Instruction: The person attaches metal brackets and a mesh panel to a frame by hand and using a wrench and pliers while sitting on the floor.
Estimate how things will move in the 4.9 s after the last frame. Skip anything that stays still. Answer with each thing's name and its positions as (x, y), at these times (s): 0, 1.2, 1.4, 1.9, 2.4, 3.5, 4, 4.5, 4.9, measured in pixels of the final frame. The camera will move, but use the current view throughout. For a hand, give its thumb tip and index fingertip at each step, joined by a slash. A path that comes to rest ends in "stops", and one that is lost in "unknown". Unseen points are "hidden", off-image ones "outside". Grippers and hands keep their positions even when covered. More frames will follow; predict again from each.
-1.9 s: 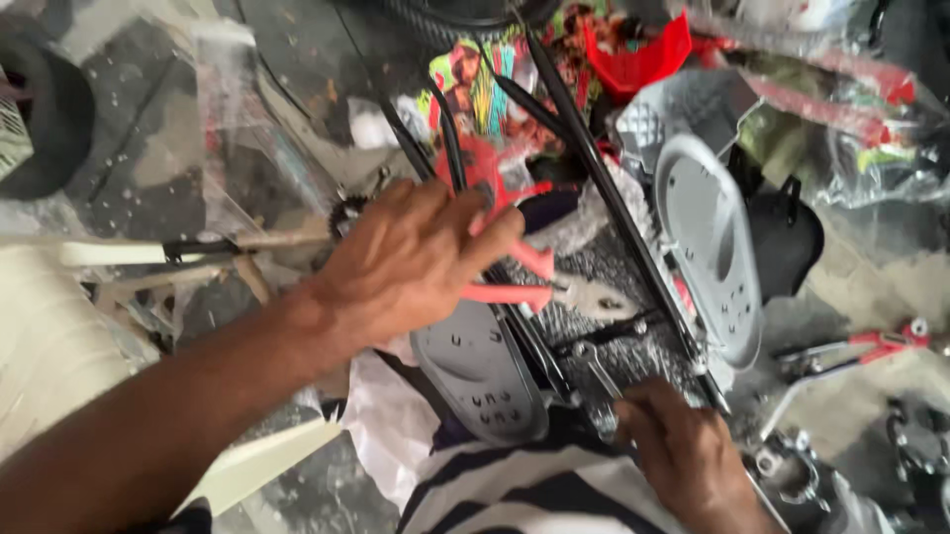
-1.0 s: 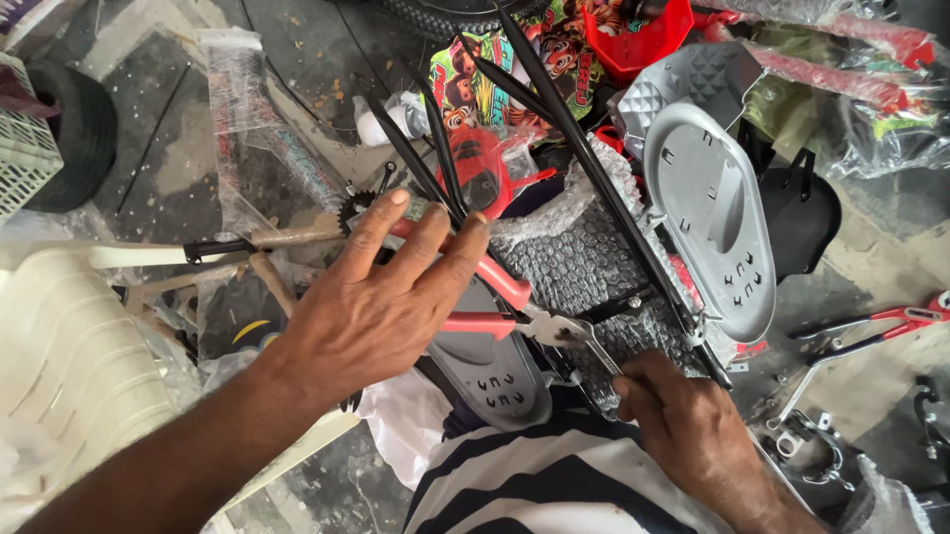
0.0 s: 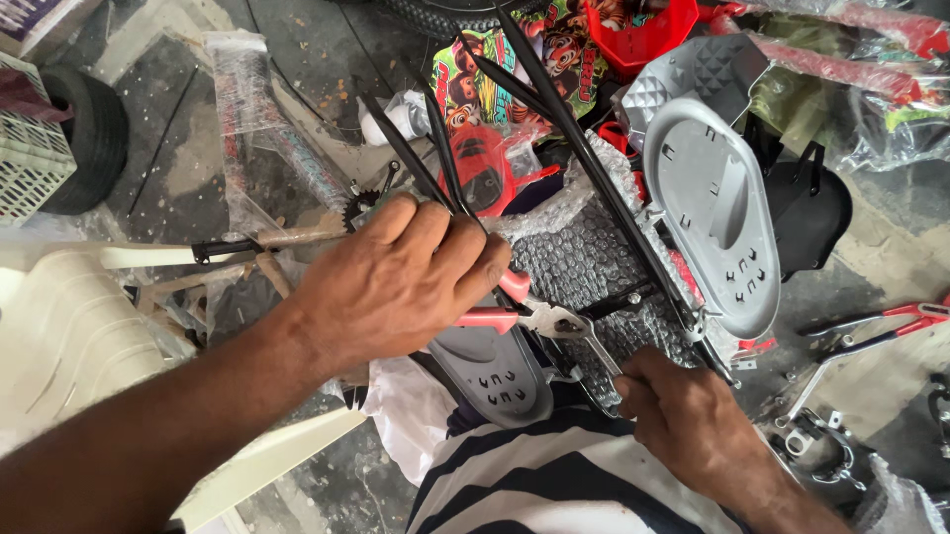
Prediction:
red-handled pliers: (512, 304) (497, 311) (497, 308) (501, 309) (495, 308) (502, 324) stops
black carrier rack with grey footrests: (591, 270) (569, 281) (563, 279) (565, 281) (567, 280) (591, 284) (584, 281) stops
left hand: (472, 279)/(491, 232) (461, 287)/(479, 238) (461, 284)/(475, 236) (461, 286)/(477, 237) (454, 285)/(476, 236) (436, 311)/(412, 292) (441, 302)/(457, 243) (447, 305)/(470, 240) (465, 305)/(462, 262)
right hand: (619, 388)/(622, 381) (648, 387)/(642, 370) (658, 418)/(661, 374) (657, 421)/(636, 346) (658, 390)/(624, 357) (627, 368)/(623, 346) (621, 361)/(619, 341) stops

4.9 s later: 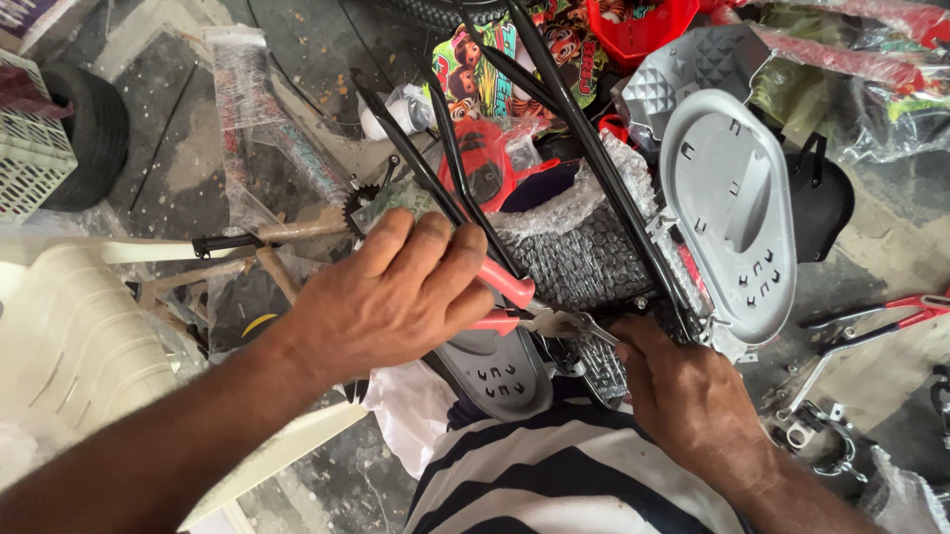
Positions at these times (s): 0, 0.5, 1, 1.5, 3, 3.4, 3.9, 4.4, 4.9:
red-handled pliers: (514, 306) (515, 297) (518, 288) (521, 215) (690, 303) (732, 246) (758, 300) (874, 273) (820, 277)
small silver wrench: (606, 335) (608, 333) (779, 402) (671, 245) (848, 315) (885, 365) (811, 358) (884, 367) (814, 352)
black carrier rack with grey footrests: (589, 270) (589, 264) (606, 266) (589, 237) (781, 311) (807, 347) (800, 334) (813, 337) (826, 338)
left hand: (473, 293)/(469, 251) (470, 266)/(493, 225) (454, 265)/(466, 236) (497, 237)/(476, 192) (695, 332)/(688, 326) (681, 249)/(699, 243) (718, 280)/(736, 273) (877, 263)/(885, 174) (844, 261)/(825, 252)
right hand: (625, 349)/(622, 329) (626, 350)/(622, 341) (725, 403)/(770, 377) (675, 260)/(703, 240) (852, 313)/(814, 319) (868, 354)/(829, 367) (794, 350)/(783, 335) (855, 343)/(838, 336) (820, 359)/(797, 367)

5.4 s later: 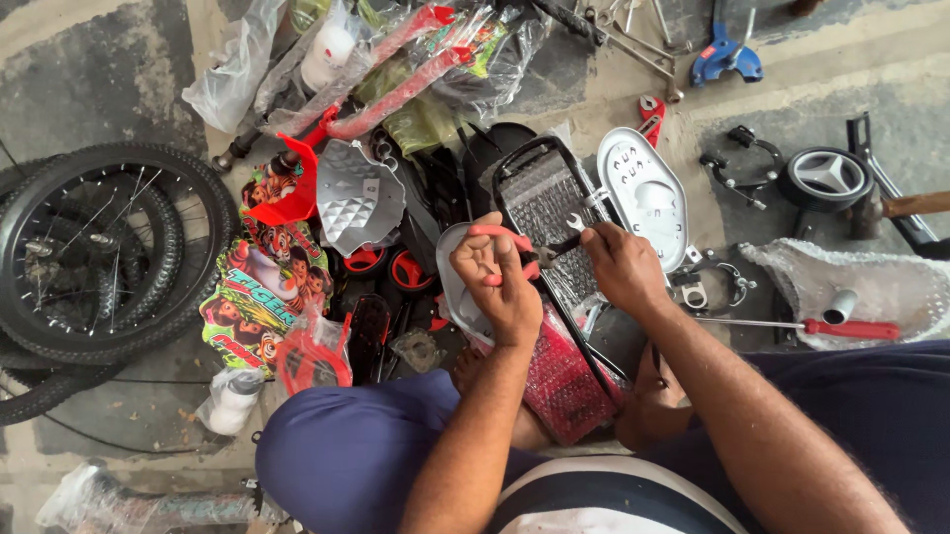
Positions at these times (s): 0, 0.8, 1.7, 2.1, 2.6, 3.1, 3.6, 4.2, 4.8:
red-handled pliers: (517, 252) (516, 252) (509, 257) (500, 248) stops
small silver wrench: (582, 228) (582, 231) (565, 272) (573, 266) (580, 256) (560, 251) (557, 241) stops
black carrier rack with grey footrests: (564, 240) (558, 237) (565, 242) (569, 237) (561, 238) (554, 236) (551, 232) stops
left hand: (506, 240)/(490, 232) (515, 246)/(494, 234) (520, 233)/(503, 233) (513, 227)/(480, 220) (498, 228)/(486, 225) (503, 234)/(488, 229) (509, 236)/(492, 232) (511, 237)/(474, 216) (483, 220)/(463, 214)
right hand: (586, 232)/(589, 235) (588, 239)/(591, 238) (571, 279)/(574, 273) (583, 272)/(581, 264) (596, 268)/(596, 262) (577, 244)/(579, 242) stops

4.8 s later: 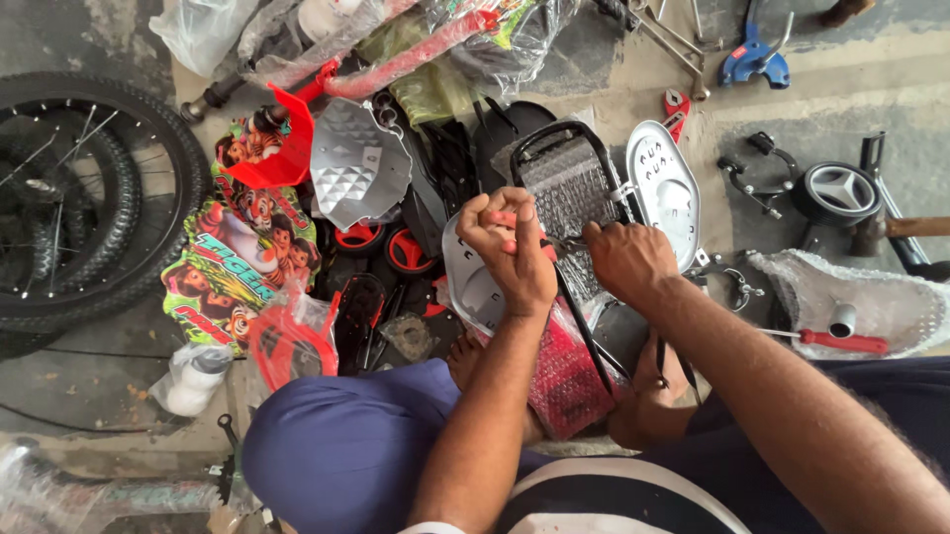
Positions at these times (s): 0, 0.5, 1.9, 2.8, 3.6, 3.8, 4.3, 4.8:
red-handled pliers: (531, 242) (551, 244) (551, 249) (550, 246) (551, 246) stops
small silver wrench: (576, 242) (585, 232) (596, 220) stops
black carrier rack with grey footrests: (579, 228) (588, 220) (600, 218) stops
left hand: (525, 209)/(503, 200) (546, 253)/(526, 228) (518, 271)/(496, 249) (516, 267)/(491, 237) (519, 270)/(498, 251) (520, 269)/(496, 248) (535, 258)/(515, 240) (557, 256)/(524, 229)
right hand: (601, 244)/(600, 245) (608, 240)/(599, 243) (627, 204)/(616, 221) (628, 208)/(615, 220) (633, 208)/(617, 220) (631, 208)/(618, 221) (634, 213)/(609, 219) (628, 206)/(611, 214)

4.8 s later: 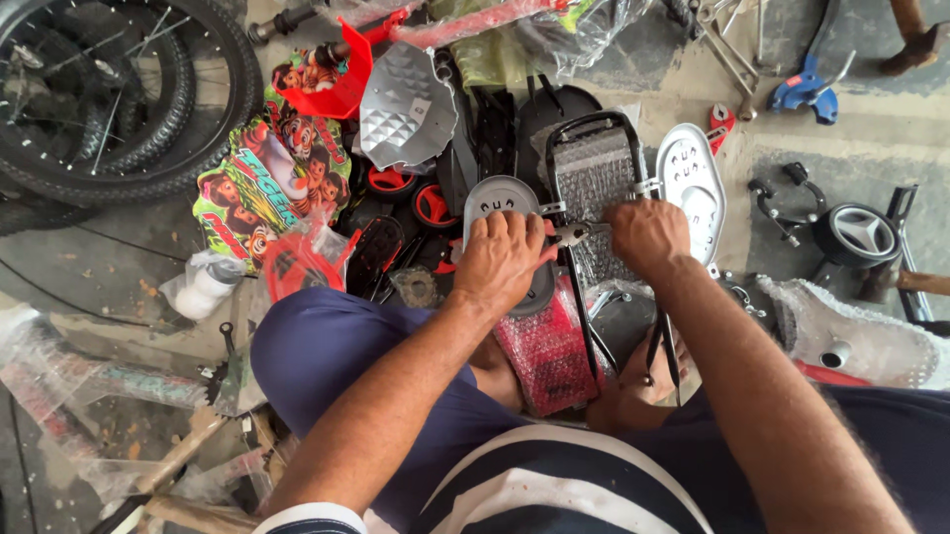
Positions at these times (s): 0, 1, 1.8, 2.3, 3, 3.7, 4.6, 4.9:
small silver wrench: (598, 225) (598, 230) (619, 247) (608, 232) (624, 245) (622, 222) (651, 218) (632, 248)
right hand: (629, 221)/(613, 228) (620, 236)/(624, 247) (636, 262)/(631, 261) (628, 234)/(629, 241) (639, 252)/(635, 242) (643, 218)/(644, 209) (655, 212)/(655, 210) (637, 250)/(632, 229)

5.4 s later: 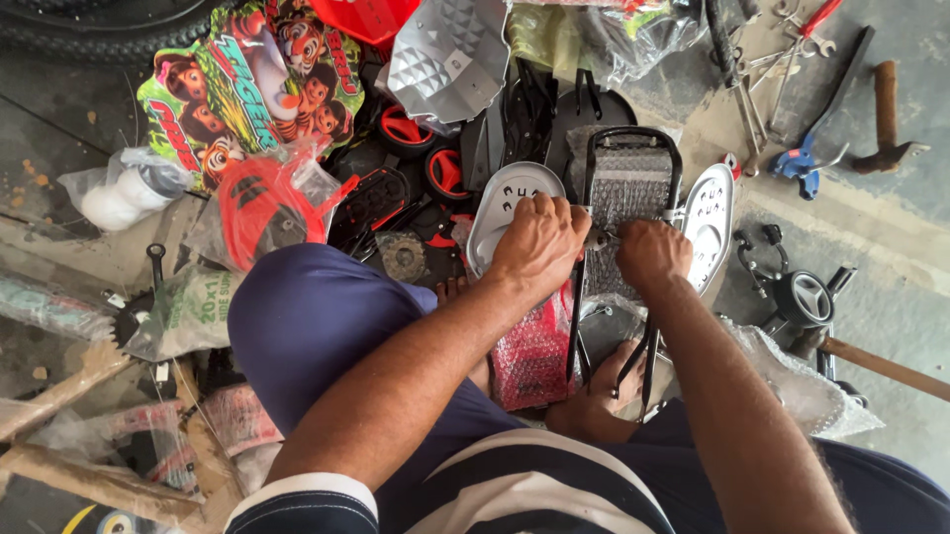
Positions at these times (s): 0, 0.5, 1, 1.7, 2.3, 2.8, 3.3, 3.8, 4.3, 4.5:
small silver wrench: (613, 231) (613, 236) (602, 253) (629, 240) (621, 242) (607, 252) (615, 236) (616, 237) (618, 255) (618, 236)
left hand: (564, 237)/(563, 207) (566, 237)/(563, 206) (571, 242)/(556, 206) (560, 231)/(559, 200) (562, 231)/(561, 204) (579, 250)/(558, 206) (558, 236)/(554, 204) stops
right hand: (640, 241)/(624, 246) (628, 241)/(620, 242) (609, 259)/(604, 264) (657, 256)/(641, 245) (638, 251)/(639, 251) (610, 261)/(602, 269) (629, 250)/(624, 251) (626, 248)/(626, 251) (624, 258)/(624, 260) (632, 248)/(628, 246)

